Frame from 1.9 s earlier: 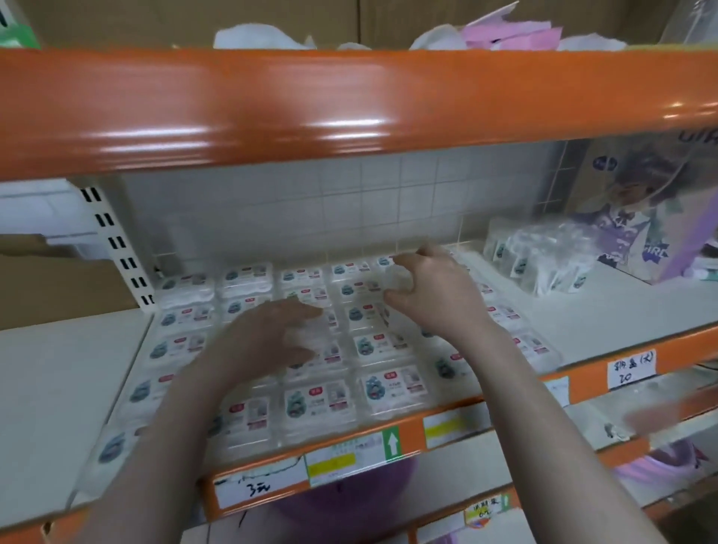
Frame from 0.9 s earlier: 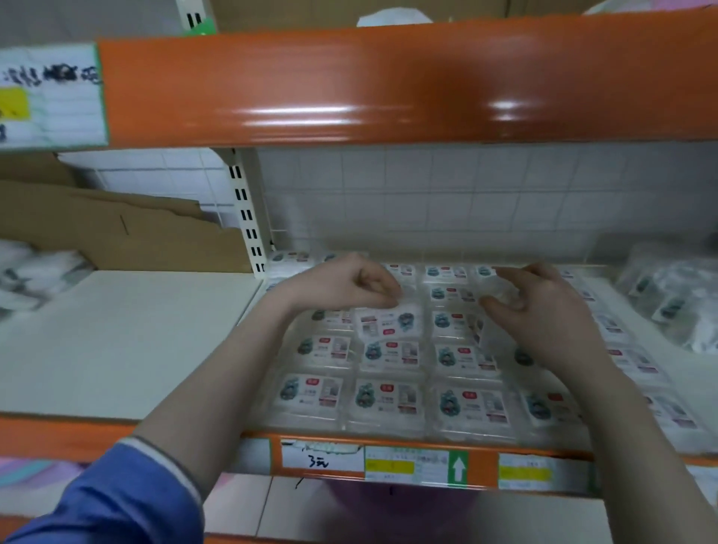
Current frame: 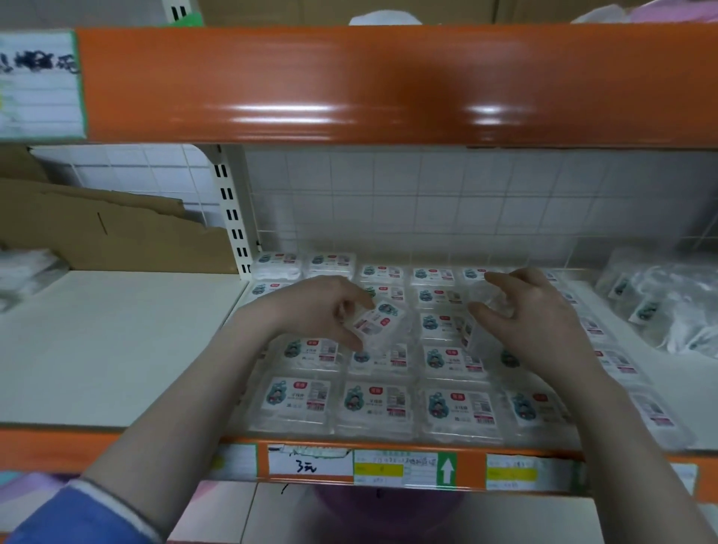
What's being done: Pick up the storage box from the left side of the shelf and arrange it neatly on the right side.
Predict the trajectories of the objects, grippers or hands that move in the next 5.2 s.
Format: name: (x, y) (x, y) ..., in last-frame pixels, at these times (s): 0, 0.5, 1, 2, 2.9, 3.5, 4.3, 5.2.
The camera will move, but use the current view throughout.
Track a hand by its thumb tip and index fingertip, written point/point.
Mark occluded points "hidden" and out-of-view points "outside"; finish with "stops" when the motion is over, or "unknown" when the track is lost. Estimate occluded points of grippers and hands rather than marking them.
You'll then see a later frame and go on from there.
flat clear labeled plastic box: (379, 323) (386, 324) (389, 323) (398, 265) (388, 267) (382, 266) stops
upright clear floss pick container: (482, 320) (483, 319) (483, 320) (485, 322) (488, 324) (602, 346) outside outside
left hand: (364, 347)/(379, 303) (383, 346)/(391, 297) (388, 339)/(401, 299) (407, 271)/(403, 245) (394, 269)/(384, 257) (457, 291)/(447, 274) (647, 354)/(610, 333) (635, 356)/(600, 335)
right hand: (471, 304)/(484, 270) (471, 304)/(486, 270) (471, 305)/(485, 270) (470, 303)/(485, 264) (473, 304)/(490, 265) (590, 326)/(625, 293) outside outside

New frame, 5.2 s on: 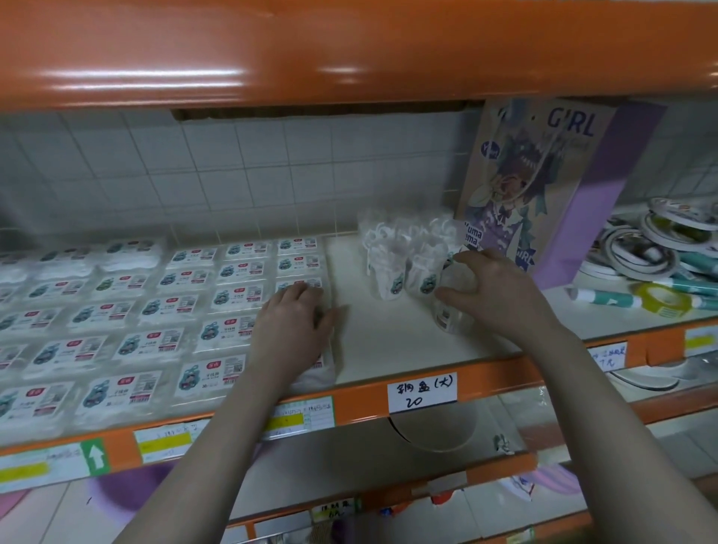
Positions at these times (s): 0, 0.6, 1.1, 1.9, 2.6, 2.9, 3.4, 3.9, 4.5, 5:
upright clear floss pick container: (454, 297) (459, 285) (470, 290) (459, 268) (460, 268) (461, 271) (461, 269) (461, 269) hidden hidden
left hand: (332, 308)/(319, 293) (330, 308)/(319, 295) (330, 307)/(319, 291) (331, 307)/(318, 289) (331, 305)/(320, 293) (331, 304)/(321, 290) (304, 341)/(278, 336) (153, 397)/(142, 381) outside outside
right hand: (435, 289)/(452, 258) (451, 281)/(453, 247) (449, 278)/(468, 268) (453, 256)/(456, 225) (459, 265)/(453, 231) (454, 254)/(461, 225) (423, 320)/(437, 297) (296, 376)/(318, 343) outside outside

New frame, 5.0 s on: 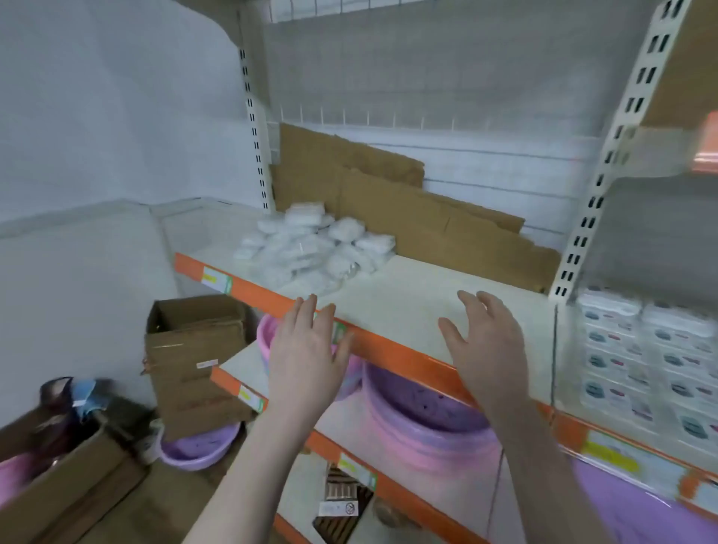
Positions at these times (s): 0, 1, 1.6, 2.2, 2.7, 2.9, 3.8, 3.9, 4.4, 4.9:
flat clear labeled plastic box: hidden (342, 246) (342, 246) (346, 248) (365, 261) (374, 270) (363, 274) (369, 283) (494, 363) outside
flat clear labeled plastic box: hidden (305, 248) (305, 248) (312, 247) (313, 253) (311, 253) (308, 249) (314, 253) (403, 303) (596, 393)
left hand: (347, 334)/(326, 321) (295, 256)/(291, 243) (298, 246)/(312, 242) (311, 250)/(321, 238) (314, 257)/(322, 242) (312, 259)/(320, 245) (308, 257)/(327, 228) (314, 261)/(334, 232) (405, 319)/(430, 281) (615, 425)/(640, 364)
right hand: (445, 317)/(462, 290) (348, 244)/(361, 242) (357, 254)/(367, 258) (358, 251)/(360, 257) (372, 276)/(382, 267) (381, 286)/(399, 268) (367, 284)/(394, 263) (372, 295)/(400, 274) (487, 374)/(537, 350) outside

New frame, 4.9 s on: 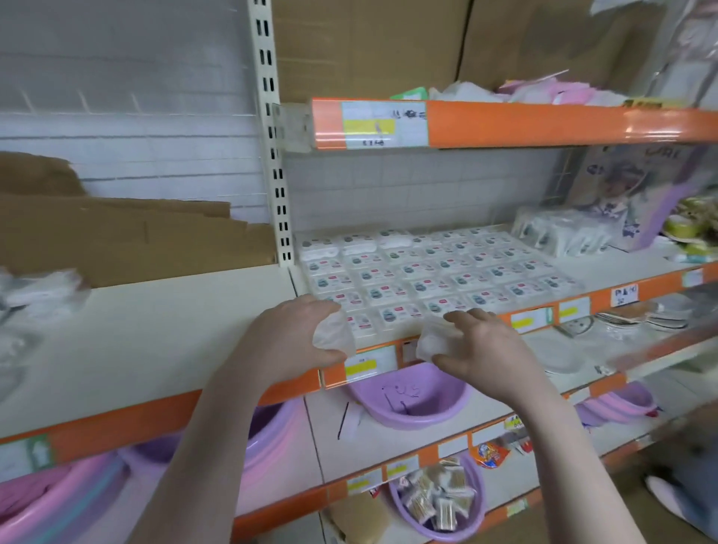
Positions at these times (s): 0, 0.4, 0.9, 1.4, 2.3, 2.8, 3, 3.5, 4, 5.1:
flat clear labeled plastic box: (439, 339) (454, 289) (469, 267) (467, 255) (469, 255) (482, 267) (480, 263) (481, 262) (483, 265) (432, 229)
flat clear labeled plastic box: (333, 335) (381, 292) (410, 279) stops
left hand: (351, 351)/(347, 297) (397, 304)/(394, 264) (424, 288)/(419, 255) (431, 282)/(419, 251) (430, 286)/(415, 255) stops
right hand: (430, 354)/(441, 313) (447, 300)/(456, 271) (462, 275)/(465, 253) (460, 266)/(450, 243) (473, 262)/(462, 244) (487, 278)/(469, 253) (480, 275)/(467, 255) (482, 279)/(450, 261) (489, 269)/(470, 260) (427, 238)/(414, 218)

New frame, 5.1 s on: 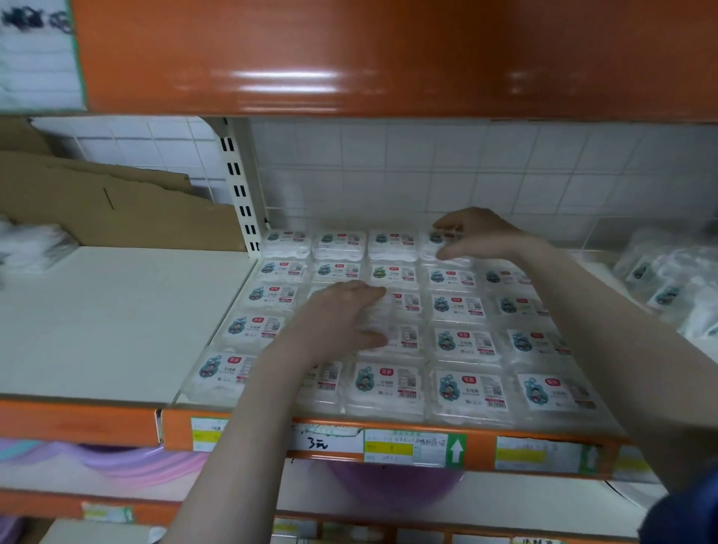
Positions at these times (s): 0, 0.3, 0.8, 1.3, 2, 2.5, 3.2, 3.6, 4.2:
flat clear labeled plastic box: (376, 314) (375, 313) (375, 313) (374, 310) (461, 330) (482, 342) (486, 336) (488, 327) (537, 270)
left hand: (391, 335)/(389, 278) (392, 334)/(391, 277) (392, 334)/(393, 278) (394, 334)/(392, 278) (482, 349)/(468, 288) (481, 374)/(485, 304) (493, 316)/(497, 299) (488, 348)/(477, 298) (531, 290)/(534, 247)
right hand: (437, 255)/(432, 221) (438, 253)/(432, 220) (446, 257)/(435, 229) (442, 248)/(436, 227) (585, 344)/(588, 331) (585, 342)/(586, 331) (584, 345)/(589, 338) (595, 340)/(585, 341) (594, 346)/(589, 345)

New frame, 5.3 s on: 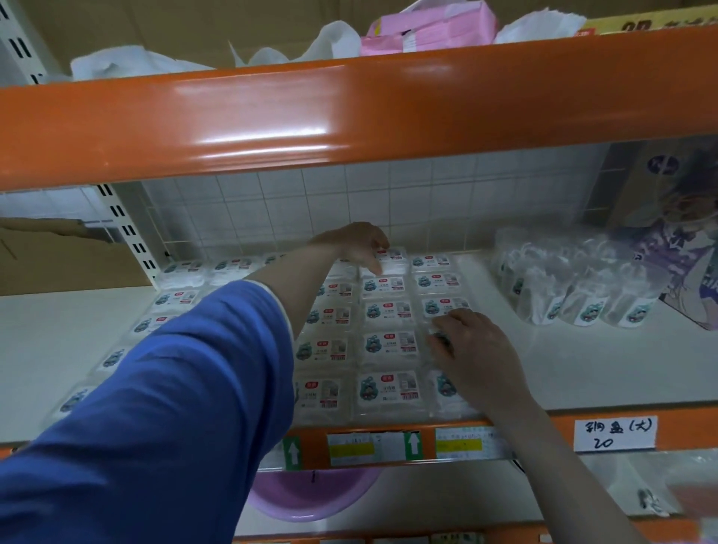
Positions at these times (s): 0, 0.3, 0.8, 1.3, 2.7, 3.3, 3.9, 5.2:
clear plastic box with white contents: hidden hidden hidden hidden outside outside (20, 367) (77, 451)
left hand: (381, 272)/(386, 244) (380, 270)/(384, 244) (341, 281)/(335, 253) (184, 453)/(149, 408) outside outside outside outside
right hand: (437, 339)/(440, 338) (437, 339)/(440, 338) (427, 344)/(438, 336) (291, 389)/(297, 354) outside outside outside outside

